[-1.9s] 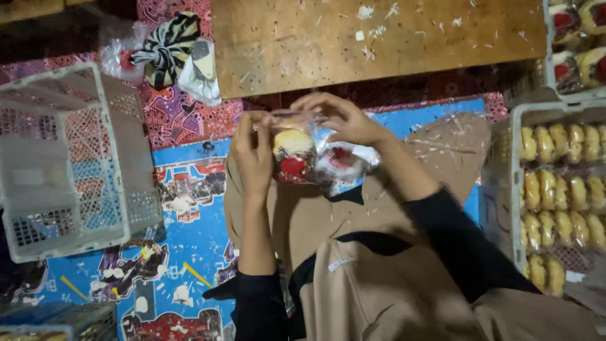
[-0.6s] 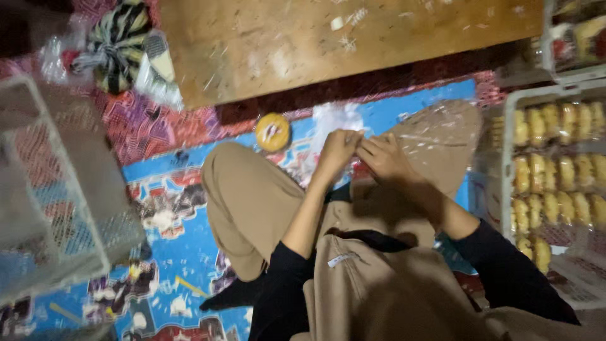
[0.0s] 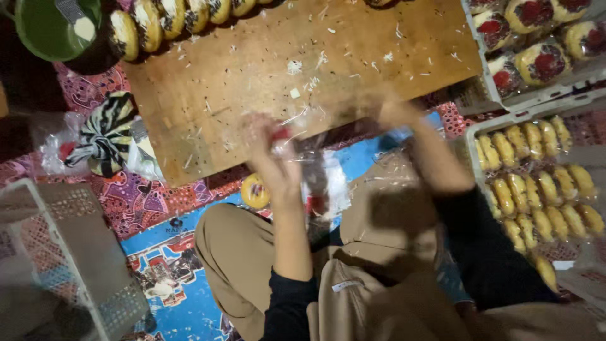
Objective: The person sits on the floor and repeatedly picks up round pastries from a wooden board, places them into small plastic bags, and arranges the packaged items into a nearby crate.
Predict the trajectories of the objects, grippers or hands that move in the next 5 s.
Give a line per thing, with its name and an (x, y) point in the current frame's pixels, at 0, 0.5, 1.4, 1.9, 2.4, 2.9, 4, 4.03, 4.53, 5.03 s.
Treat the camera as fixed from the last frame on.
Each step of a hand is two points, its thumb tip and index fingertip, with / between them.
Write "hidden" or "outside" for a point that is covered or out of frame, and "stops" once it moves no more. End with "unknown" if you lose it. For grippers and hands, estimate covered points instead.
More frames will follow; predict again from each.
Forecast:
chocolate and cheese donut: (379, 2) (371, 14) (309, 188) (294, 192) (284, 199) (257, 210) (244, 276) (241, 276) (251, 243) (255, 186)
clear plastic bag with red logo: (284, 134) (252, 172) (261, 187) (244, 197) (240, 202) (241, 209) (248, 280) (243, 279) (251, 243) (255, 186)
left hand: (257, 118)/(251, 110) (242, 161)/(225, 147) (252, 184)/(240, 145) (244, 191)/(227, 141) (239, 207)/(210, 154) (257, 211)/(244, 157) (231, 272)/(225, 274) (221, 262)/(218, 263) (233, 255)/(236, 260) (249, 191)/(235, 191)
right hand: (347, 113)/(341, 93) (368, 37)/outside (321, 206)/(317, 165) (309, 220)/(302, 160) (301, 214)/(299, 169) (296, 201)/(284, 187) (358, 149)/(347, 121) (348, 161)/(333, 130) (269, 233)/(275, 235) (321, 181)/(323, 181)

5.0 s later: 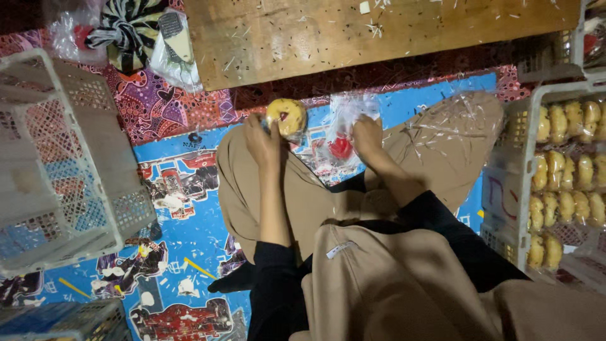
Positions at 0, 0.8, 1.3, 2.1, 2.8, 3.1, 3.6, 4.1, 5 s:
chocolate and cheese donut: (285, 117) (286, 114) (286, 114) (286, 114) (286, 114) (286, 114) (286, 114) (286, 114) (268, 185)
chocolate and cheese donut: hidden hidden outside (336, 94) (373, 166) (377, 119) (313, 163) (279, 176) (276, 200)
clear plastic bag with red logo: (285, 117) (286, 114) (286, 114) (286, 114) (286, 114) (286, 114) (286, 114) (286, 114) (268, 185)
clear plastic bag with red logo: (345, 142) (331, 79) (278, 84) (322, 88) (373, 166) (377, 121) (313, 166) (279, 176) (276, 200)
left hand: (277, 121)/(262, 118) (312, 59)/(321, 58) (255, 87)/(275, 76) (307, 90)/(317, 59) (362, 123)/(366, 114) (375, 159)/(374, 149) (283, 134)/(286, 129) (264, 180)/(264, 190) (284, 214)/(218, 162)
right hand: (350, 128)/(352, 128) (402, 126)/(373, 90) outside (344, 132)/(363, 79) (383, 137)/(380, 119) (402, 140)/(394, 133) (390, 110)/(387, 80) (295, 179)/(298, 182) (283, 207)/(283, 143)

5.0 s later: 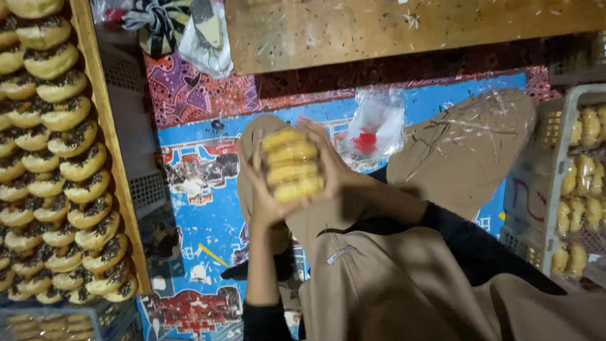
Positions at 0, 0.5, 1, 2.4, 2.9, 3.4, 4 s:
bagged sprinkle donut: (290, 155) (334, 169) hidden hidden hidden hidden hidden
bagged sprinkle donut: (284, 140) (333, 153) hidden hidden hidden hidden hidden
chocolate and cheese donut: (294, 172) (357, 189) hidden hidden hidden hidden hidden
chocolate and cheese donut: (298, 189) (338, 198) hidden hidden hidden hidden hidden
clear plastic bag with red logo: (294, 172) (357, 189) hidden hidden hidden hidden hidden
clear plastic bag with red logo: (298, 189) (338, 198) hidden hidden hidden hidden hidden
left hand: (307, 204)/(243, 148) (361, 218)/(360, 165) (404, 159)/(423, 110) (308, 180)/(302, 162) (226, 318)/(231, 277) (253, 297)/(251, 283) (230, 288)/(223, 281)
right hand: (303, 198)/(308, 133) (330, 205)/(329, 180) (587, 246)/outside (342, 210)/(329, 179) (215, 315)/(188, 285) (231, 266)/(218, 246) (366, 126)/(361, 106)

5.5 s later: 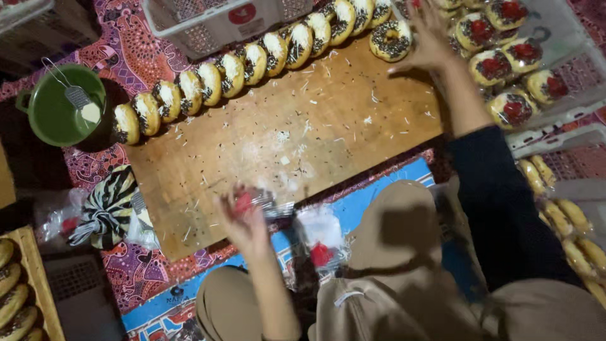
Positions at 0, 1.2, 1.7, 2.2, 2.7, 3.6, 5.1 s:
chocolate and cheese donut: (390, 40) (302, 242) (261, 240) (294, 239) (311, 268) (261, 299) (253, 247)
clear plastic bag with red logo: (246, 202) (250, 231) (242, 255) (283, 249) (307, 283) (260, 300) (253, 247)
clear plastic bag with red logo: hidden hidden hidden hidden hidden (318, 242) (180, 268)
left hand: (218, 204)/(226, 199) (244, 239)/(236, 212) (241, 260)/(242, 206) (281, 252)/(265, 226) (308, 316)/(297, 317) (241, 324)/(245, 332) (162, 269)/(170, 258)
right hand: (375, 81)/outside (317, 267)/(319, 235) (280, 280)/(275, 233) (305, 264)/(303, 255) (324, 302)/(313, 289) (275, 287)/(279, 294) (171, 232)/(150, 198)

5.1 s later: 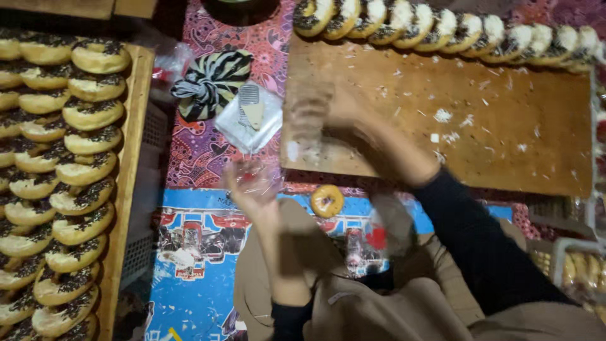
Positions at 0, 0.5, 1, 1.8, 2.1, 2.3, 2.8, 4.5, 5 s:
chocolate and cheese donut: (312, 15) (312, 95) (328, 211) (421, 306) (490, 290) (512, 315) (425, 327) (333, 203) (333, 203)
chocolate and cheese donut: (343, 16) (343, 16) (343, 16) (343, 16) (343, 16) (343, 16) (343, 16) (343, 16) (330, 43)
clear plastic bag with red logo: (253, 177) (246, 181) (318, 214) (436, 332) (516, 318) outside (431, 336) (333, 203) (333, 203)
clear plastic bag with red logo: hidden hidden hidden hidden hidden hidden (460, 279) (311, 174) (249, 198)
left hand: (236, 168)/(243, 163) (221, 183)/(235, 170) (294, 206)/(296, 181) (408, 257)/(407, 238) (449, 289)/(447, 288) (440, 292)/(443, 291) (384, 279)/(384, 277) (300, 170)/(311, 163) (225, 206)/(233, 186)
right hand: (301, 138)/(298, 94) (309, 118)/(319, 67) (335, 239)/(344, 193) (429, 266)/(426, 252) (482, 295)/(483, 277) (453, 310)/(463, 296) (478, 262)/(478, 224) (357, 182)/(346, 164) (322, 78)/(340, 30)

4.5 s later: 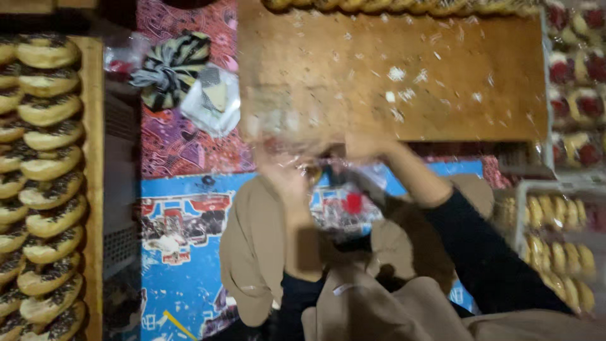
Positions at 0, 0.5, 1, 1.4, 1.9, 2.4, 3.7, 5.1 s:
chocolate and cheese donut: (276, 4) (271, 10) (319, 179) (315, 172) (389, 241) (387, 216) (301, 171) (303, 175)
clear plastic bag with red logo: (276, 148) (220, 179) (293, 163) (305, 162) (384, 236) (380, 209) (300, 170) (303, 175)
clear plastic bag with red logo: hidden hidden hidden hidden hidden hidden (350, 193) (226, 183)
left hand: (264, 144)/(275, 136) (197, 189)/(204, 169) (272, 175)/(273, 142) (315, 171)/(323, 135) (374, 196)/(374, 190) (384, 233)/(387, 227) (295, 166)/(292, 158) (201, 193)/(208, 178)
right hand: (318, 149)/(306, 132) (273, 49)/outside (316, 198)/(333, 159) (344, 192)/(341, 152) (401, 207)/(394, 187) (389, 212)/(394, 210) (355, 189)/(356, 186) unknown

